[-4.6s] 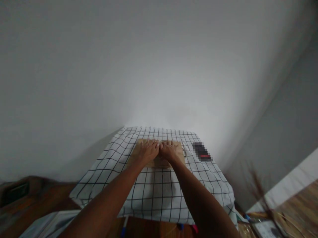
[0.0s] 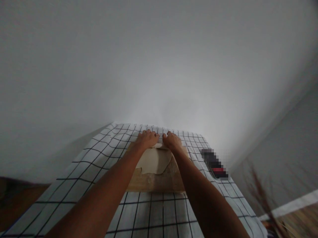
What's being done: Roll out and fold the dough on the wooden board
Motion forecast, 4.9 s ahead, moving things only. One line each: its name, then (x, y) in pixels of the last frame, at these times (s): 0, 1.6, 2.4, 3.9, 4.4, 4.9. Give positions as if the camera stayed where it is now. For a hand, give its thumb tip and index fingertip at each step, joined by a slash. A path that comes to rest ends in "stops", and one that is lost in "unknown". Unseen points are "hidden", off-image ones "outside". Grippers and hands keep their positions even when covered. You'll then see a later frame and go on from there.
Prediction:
wooden rolling pin: (160, 145) (156, 169) (158, 168) (163, 146) (163, 150) (156, 168)
left hand: (159, 135)/(155, 136) (152, 163)/(157, 154) (151, 165)/(152, 154) (156, 139)/(155, 139) (153, 147)/(153, 147) (150, 162)/(153, 153)
right hand: (165, 135)/(168, 136) (164, 158)/(165, 159) (167, 160)/(169, 155) (173, 140)/(172, 140) (175, 147)/(173, 146) unknown

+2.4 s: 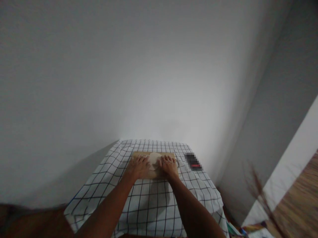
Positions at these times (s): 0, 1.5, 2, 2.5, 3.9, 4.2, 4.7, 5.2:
wooden rolling pin: (154, 167) (157, 154) (157, 156) (153, 166) (152, 172) (152, 174) (157, 162) (157, 160)
left hand: (149, 165)/(149, 158) (152, 149)/(151, 149) (150, 154)/(150, 155) (148, 162)/(150, 158) (146, 171)/(149, 164) (144, 174)/(148, 166) (153, 157)/(153, 154) (155, 150)/(150, 154)
right hand: (160, 161)/(161, 159) (165, 149)/(165, 150) (165, 153)/(165, 153) unknown

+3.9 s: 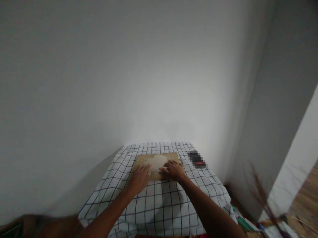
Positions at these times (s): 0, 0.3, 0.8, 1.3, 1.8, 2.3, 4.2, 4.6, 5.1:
wooden rolling pin: (156, 173) (156, 175) (160, 163) (161, 161) (161, 162) (161, 170) (161, 159) (161, 162) (160, 175)
left hand: (150, 173)/(152, 166) (148, 176)/(152, 168) (156, 159)/(157, 155) (157, 152)/(154, 156) (155, 157)/(155, 154) (155, 165)/(155, 159) (155, 151)/(154, 152) (156, 157)/(155, 157) (154, 175)/(155, 165)
right hand: (161, 170)/(165, 168) (161, 171)/(165, 165) (165, 157)/(167, 158) (167, 154)/(168, 154) (168, 156)/(168, 155) (169, 162)/(169, 165) unknown

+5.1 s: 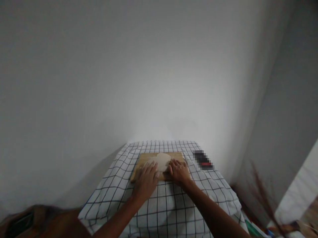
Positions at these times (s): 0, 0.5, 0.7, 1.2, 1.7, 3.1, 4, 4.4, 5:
wooden rolling pin: (163, 175) (162, 165) (162, 158) (172, 151) (172, 150) (167, 151) (174, 145) stops
flat sheet of pale dough: (160, 162) (160, 162) (160, 162) (160, 162) (160, 162) (160, 170) (160, 160) (160, 167) (161, 168)
left hand: (157, 174)/(158, 164) (155, 162)/(157, 156) (154, 161)/(150, 151) (159, 171)/(160, 162) (162, 174)/(163, 163) (159, 188)/(163, 170) (156, 152)/(157, 155) (156, 157)/(158, 151) (165, 174)/(168, 164)
right hand: (169, 166)/(169, 163) (165, 168)/(168, 162) (169, 162)/(172, 160) (175, 154)/(176, 157) (174, 152)/(175, 156) (171, 153)/(171, 157) (177, 148)/(175, 154) stops

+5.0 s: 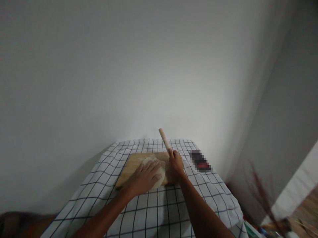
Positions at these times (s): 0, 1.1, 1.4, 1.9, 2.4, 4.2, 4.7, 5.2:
wooden rolling pin: (168, 147) (168, 147) (168, 147) (168, 147) (167, 148) (168, 147) (167, 148) (163, 153)
flat sheet of pale dough: (153, 172) (154, 166) stops
left hand: (158, 178)/(162, 167) (143, 170)/(149, 162) (143, 178)/(148, 172) (134, 181)/(145, 176) (136, 183)/(146, 175) (147, 190)/(153, 178) stops

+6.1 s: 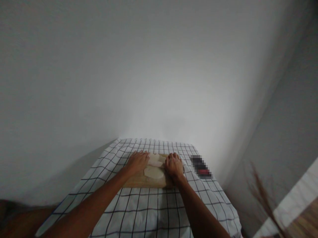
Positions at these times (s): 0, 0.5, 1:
wooden rolling pin: (157, 163) (157, 158) (157, 156)
left hand: (148, 157)/(150, 154) (151, 149)/(149, 153) (151, 147)/(149, 148)
right hand: (168, 157)/(169, 158) (165, 150)/(166, 153) (165, 150)/(165, 151)

